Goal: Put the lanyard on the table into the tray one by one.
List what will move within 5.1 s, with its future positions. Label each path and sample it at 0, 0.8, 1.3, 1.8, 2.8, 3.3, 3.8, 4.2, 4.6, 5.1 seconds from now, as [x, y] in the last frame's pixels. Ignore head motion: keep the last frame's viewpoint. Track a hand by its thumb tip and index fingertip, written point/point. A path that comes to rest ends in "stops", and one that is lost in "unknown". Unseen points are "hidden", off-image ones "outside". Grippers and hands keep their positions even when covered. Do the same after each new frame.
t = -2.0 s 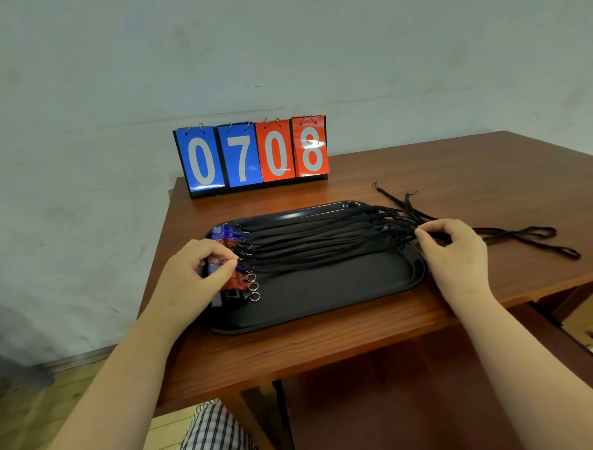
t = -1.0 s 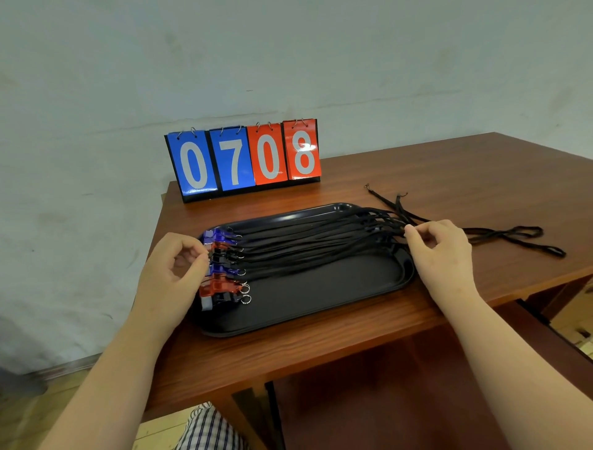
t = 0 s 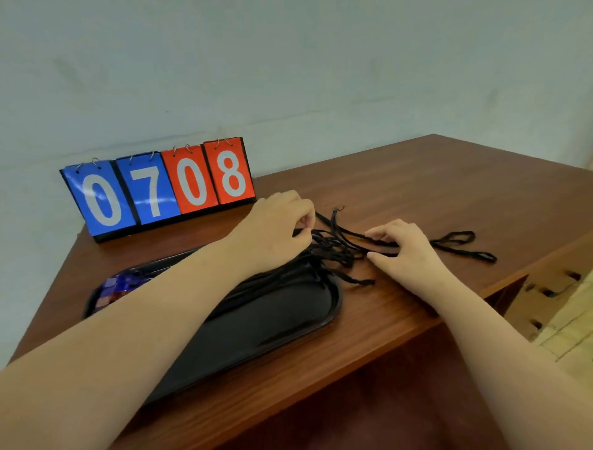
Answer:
black lanyard: [381, 244] [393, 228] [401, 218] [317, 218] [212, 321] [211, 335] [217, 328] [221, 326] stops

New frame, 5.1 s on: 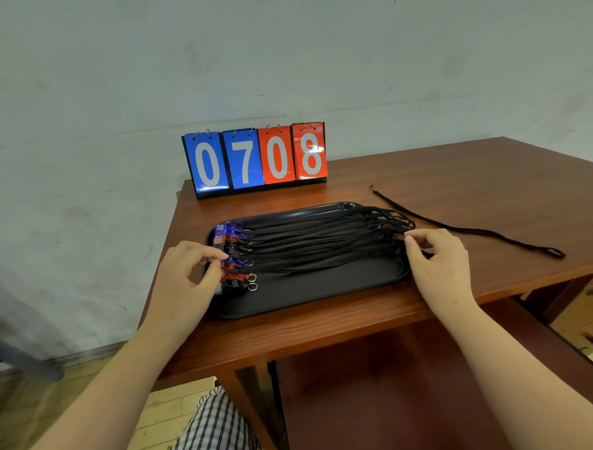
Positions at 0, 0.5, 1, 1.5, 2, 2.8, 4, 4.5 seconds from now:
black lanyard: [322, 264] [344, 257] [344, 257] [344, 257] [344, 257] hidden hidden hidden
black lanyard: [460, 230] [460, 230] [452, 224] [473, 203] [422, 180] [322, 265] [328, 270] [327, 271]
left hand: [217, 262]/[229, 257] [354, 218]/[363, 220] [432, 217]/[450, 209] [442, 180]/[450, 181] [347, 152]/[356, 151] [222, 272]/[233, 256] [233, 283]/[238, 277] [231, 282]/[236, 277]
right hand: [410, 238]/[403, 235] [445, 226]/[447, 215] [455, 220]/[457, 226] [472, 208]/[471, 212] [483, 203]/[476, 200] [415, 249]/[406, 248] [422, 241]/[410, 237] [417, 240]/[407, 237]

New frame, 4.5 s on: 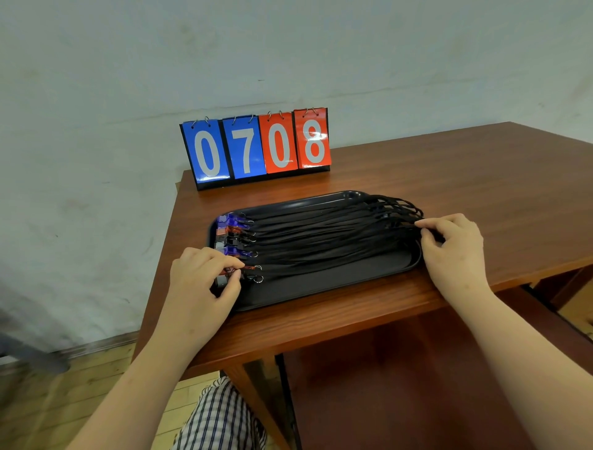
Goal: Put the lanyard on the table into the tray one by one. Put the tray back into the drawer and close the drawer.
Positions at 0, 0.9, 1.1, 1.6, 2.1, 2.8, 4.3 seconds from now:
black plastic tray: [313, 250] [313, 250] [313, 250] [313, 249] [314, 249] [319, 256] outside
left hand: [236, 275]/[241, 269] [200, 248]/[197, 241] [196, 255]/[196, 251] [201, 250]/[206, 249] [201, 242]/[213, 255] [194, 257]/[212, 273] [366, 402]/[354, 361]
right hand: [426, 229]/[415, 226] [429, 224]/[425, 227] [425, 225]/[429, 234] [414, 234]/[421, 231] [414, 234]/[422, 235] [445, 235]/[455, 240] outside

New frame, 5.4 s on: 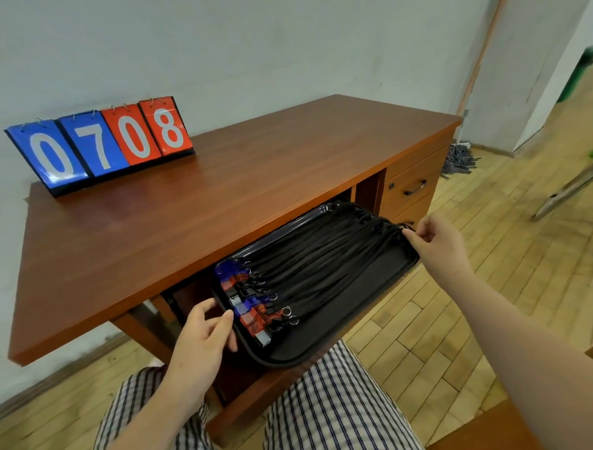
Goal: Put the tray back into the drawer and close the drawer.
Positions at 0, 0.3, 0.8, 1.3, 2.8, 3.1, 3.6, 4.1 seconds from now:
black plastic tray: [315, 278] [291, 271] [289, 272] [289, 274] [258, 245] [258, 245] hidden hidden
wooden desk drawer: [310, 311] [310, 311] [310, 311] [310, 311] [287, 271] [280, 261] [278, 259] [278, 255]
left hand: [228, 304]/[215, 290] [211, 304]/[209, 302] [213, 305]/[210, 306] [218, 309]/[211, 306] [232, 310]/[220, 306] [211, 319]/[229, 288] [202, 319]/[221, 280] [208, 290]/[227, 266]
right hand: [407, 230]/[419, 236] [376, 229]/[388, 235] [369, 235]/[375, 237] [374, 240]/[379, 231] [336, 229]/[341, 226] [299, 234]/[314, 226] [288, 231]/[311, 219] [291, 243]/[293, 241]

